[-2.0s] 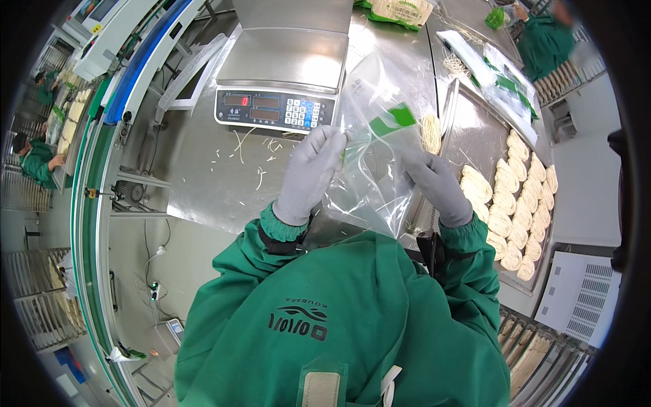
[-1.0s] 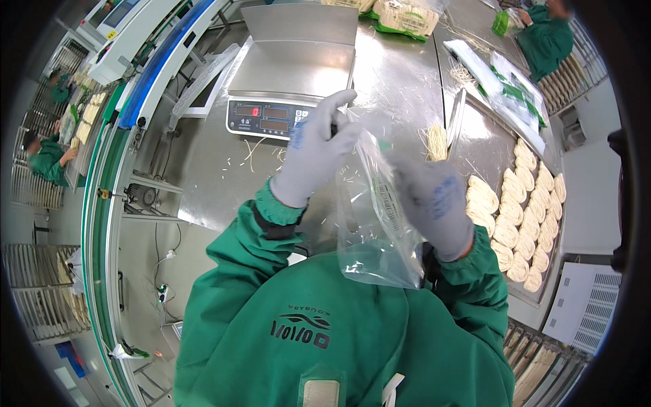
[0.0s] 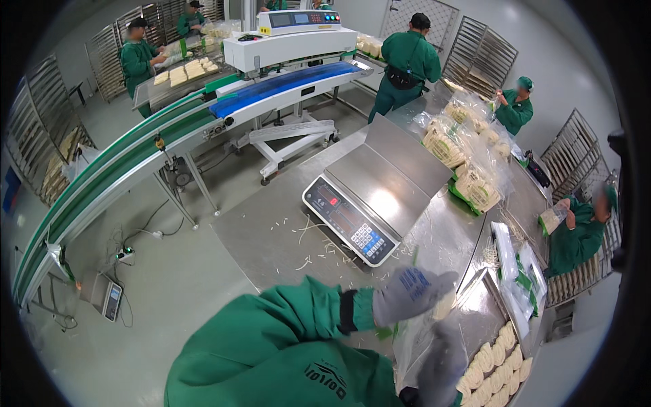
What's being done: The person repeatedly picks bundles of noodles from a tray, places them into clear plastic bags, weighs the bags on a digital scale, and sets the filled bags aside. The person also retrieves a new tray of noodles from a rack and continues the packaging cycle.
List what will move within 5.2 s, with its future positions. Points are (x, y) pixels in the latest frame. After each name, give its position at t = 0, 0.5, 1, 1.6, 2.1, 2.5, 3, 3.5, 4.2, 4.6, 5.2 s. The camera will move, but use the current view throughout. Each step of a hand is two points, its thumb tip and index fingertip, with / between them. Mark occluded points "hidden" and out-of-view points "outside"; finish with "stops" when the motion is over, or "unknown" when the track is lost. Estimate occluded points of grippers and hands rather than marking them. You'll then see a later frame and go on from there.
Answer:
clear plastic bag with green strip: (417, 321) (419, 299) (386, 318) (408, 332) (406, 332) (425, 337) (473, 367) (453, 350) (424, 362) (419, 359) (438, 360)
bunch of pale noodle bundles: (501, 344) (501, 344) (501, 337) (506, 342) (494, 361) (476, 363) (503, 374) (443, 354) (448, 376) (443, 370) (459, 375)
bunch of pale noodle bundles: (475, 374) (475, 374) (475, 374) (475, 374) (475, 374) (475, 374) hidden hidden (449, 383) (442, 394) outside
left hand: (439, 287)/(453, 271) (414, 305)/(425, 290) (373, 288)/(382, 267) (418, 317)/(426, 293) (410, 323)/(413, 300) (446, 317)/(449, 297) (505, 318)/(504, 311) (472, 398)/(484, 388) (426, 338)/(437, 327) (420, 330)/(428, 321) (454, 320)/(458, 310)
right hand: (444, 329)/(453, 309) (397, 314)/(395, 300) (499, 333)/(506, 330) (503, 339)/(505, 334) (488, 368)/(493, 356) (469, 367)/(477, 352) (476, 384)/(498, 356) (438, 343)/(437, 331) (462, 372)/(475, 365) (449, 393)/(456, 384) outside/(447, 398)

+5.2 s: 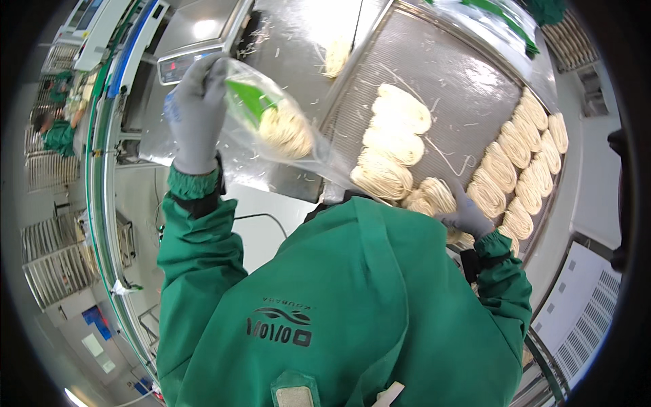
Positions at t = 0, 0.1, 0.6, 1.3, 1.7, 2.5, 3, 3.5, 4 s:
clear plastic bag with green strip: (277, 122) (282, 115) (299, 120) (269, 132) (273, 138) (276, 126) (279, 122) (250, 121) (255, 132)
bunch of pale noodle bundles: (285, 130) (287, 126) (264, 130) (234, 137) (247, 134) (243, 124) (240, 124) stops
bunch of pale noodle bundles: (431, 200) (432, 204) (313, 125) (279, 140) (286, 149) (283, 144) hidden hidden hidden
bunch of pale noodle bundles: (397, 127) (397, 127) (397, 127) (398, 118) (407, 126) (391, 177) (302, 122) (283, 125) (272, 145)
left hand: (223, 68)/(221, 55) (235, 70)/(237, 54) (290, 85)/(289, 73) (200, 115)/(200, 105) (205, 106)/(206, 97) (216, 81)/(221, 75) (248, 85)/(251, 78) (282, 154)/(280, 127) (310, 149)/(316, 136)
right hand: (436, 215)/(448, 182) (431, 230)/(440, 198) (320, 143)/(317, 108) (384, 97)/(394, 91) (402, 124)/(410, 121) (386, 196)/(399, 169) (301, 155)/(318, 100) (276, 156)/(268, 133) (222, 131)/(224, 98)

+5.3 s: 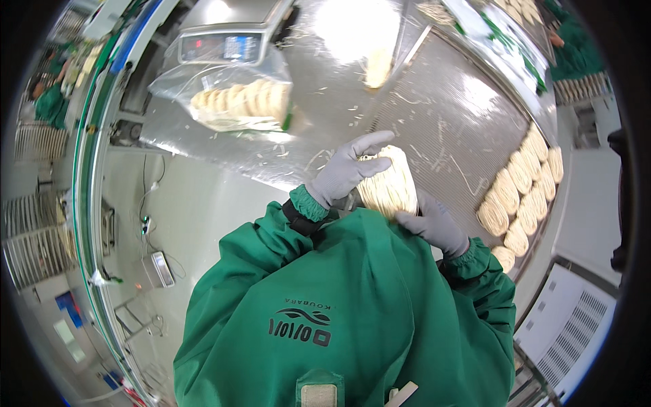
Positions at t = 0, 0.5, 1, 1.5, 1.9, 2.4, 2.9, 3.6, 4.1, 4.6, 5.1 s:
clear plastic bag with green strip: (232, 100) (232, 100) (232, 100) (232, 100) (232, 100) (232, 100) (232, 100) (257, 121) (260, 136) (239, 108) outside
pale noodle bundle: (387, 183) (339, 197) (340, 186) (337, 185) (326, 179) (260, 181) (301, 53) (300, 112) hidden hidden hidden
small clump of noodle strands: hidden hidden hidden hidden (328, 148) (350, 100) (357, 84) stops
left hand: (388, 162)/(390, 140) (313, 183)/(318, 170) (318, 168)/(317, 155) (321, 162)/(326, 153) (294, 152)/(299, 145) (222, 160)/(221, 156) (173, 87)/(150, 80) (321, 104)/(299, 84) (267, 105)/(247, 92) (171, 67)/(176, 57) outside
right hand: (401, 217)/(398, 197) (326, 178)/(323, 175) (323, 161)/(323, 158) (329, 155)/(325, 158) (310, 141)/(310, 146) (333, 75)/(350, 53) (266, 77)/(269, 58) (300, 135)/(296, 123) (269, 145)/(266, 137) (286, 85)/(278, 80) outside

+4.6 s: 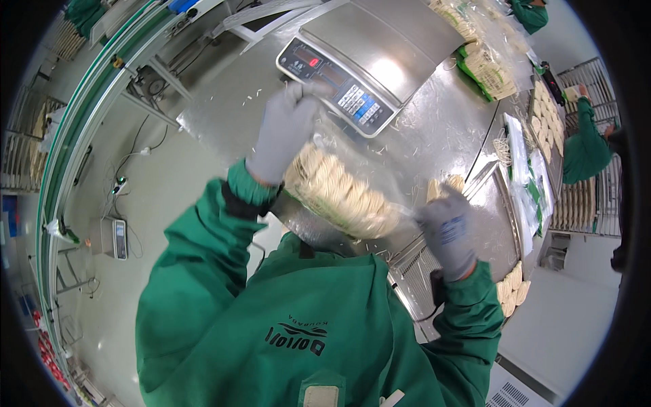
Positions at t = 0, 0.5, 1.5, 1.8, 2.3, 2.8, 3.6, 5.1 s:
clear plastic bag with green strip: (344, 183) (399, 38) (461, 114) (481, 92) (458, 45) stops
clear plastic bag with green strip: hidden hidden hidden hidden (516, 150) (522, 148) (392, 194) (395, 187)
left hand: (316, 99)/(326, 90) outside (262, 125)/(266, 121) (310, 166)/(313, 164) (334, 171)/(333, 148) (331, 170)/(331, 147) (365, 184)/(376, 197) (393, 233)/(392, 245)
right hand: (423, 217)/(423, 211) (463, 60)/(470, 48) (523, 108)/(510, 108) (512, 73)/(505, 73) (511, 157)/(518, 159) (518, 162)/(519, 161) (374, 231)/(383, 213) (420, 221)/(398, 214)

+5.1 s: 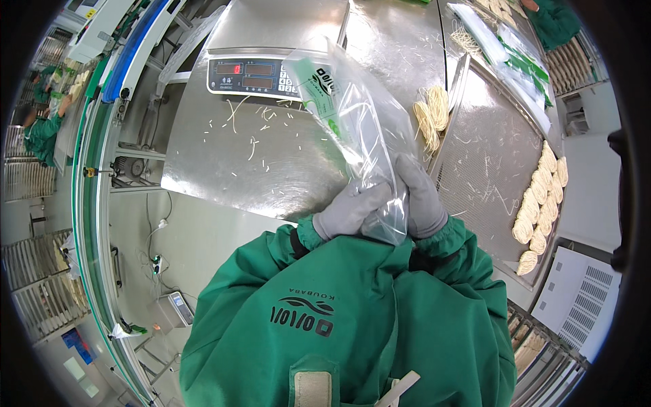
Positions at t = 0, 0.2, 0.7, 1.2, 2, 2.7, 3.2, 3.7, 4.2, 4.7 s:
clear plastic bag with green strip: (358, 137) (370, 137) (402, 109) (407, 162) (411, 154) (461, 190) (477, 193) (513, 182) (538, 183) (518, 201)
bunch of pale noodle bundles: (542, 175) (542, 175) (542, 175) (542, 175) (539, 171) (530, 177) (529, 195) (506, 221) (540, 185) (484, 186)
left hand: (385, 183)/(391, 194) (378, 183)/(387, 180) (343, 98)/(320, 53) (397, 119)/(406, 91) (378, 179)/(363, 146) (499, 227)/(502, 201) (514, 220)/(522, 189) (534, 141)/(540, 133) (534, 173)/(539, 159) (535, 251)/(560, 230)
right hand: (402, 157)/(376, 163) (412, 154)/(390, 159) (435, 155)/(422, 114) (419, 202)/(423, 163) (540, 154)/(543, 157) (537, 172)/(537, 161) (537, 196)/(528, 182) (514, 223)/(519, 204) (520, 203)/(536, 182) (487, 193)/(487, 170)

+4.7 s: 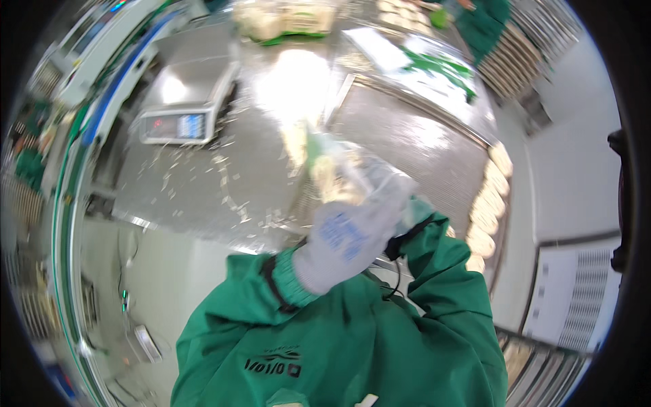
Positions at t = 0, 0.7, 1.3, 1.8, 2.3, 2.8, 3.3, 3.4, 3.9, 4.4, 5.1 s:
clear plastic bag with green strip: (351, 178) (344, 191) (360, 207) (368, 209) (404, 199) (380, 190) (389, 204) (391, 205) (397, 206) (402, 206) (396, 202)
bunch of pale noodle bundles: (336, 181) (388, 205) (393, 209) (398, 209) (424, 213) (408, 213) (407, 201) (407, 200) (413, 200) (417, 203) hidden
bunch of pale noodle bundles: (496, 175) (486, 167) (477, 189) (474, 211) (454, 190) (431, 201) (402, 214) (405, 214) (413, 214) (413, 216) hidden
bunch of pale noodle bundles: (480, 237) (480, 237) (480, 237) (480, 237) (480, 237) (475, 235) (470, 234) (467, 235) (467, 255) (458, 274) (422, 200)
left hand: (385, 229)/(409, 189) (293, 200)/(293, 173) (326, 181)/(318, 168) (336, 159)/(322, 149) (389, 152)/(382, 141) (442, 206)/(444, 193) (358, 172)/(367, 153) (362, 168)/(371, 148) (376, 166)/(383, 150) (391, 160)/(387, 147) (405, 165)/(397, 158)
right hand: (331, 185)/(332, 162) (491, 154)/(502, 148) (486, 179)/(489, 174) (486, 204)/(481, 193) (479, 212)/(474, 181) (400, 207)/(376, 195) (475, 219)/(488, 195) (469, 221)/(478, 201) (469, 247)/(473, 233) (467, 281)/(470, 265) (415, 220)/(426, 181)

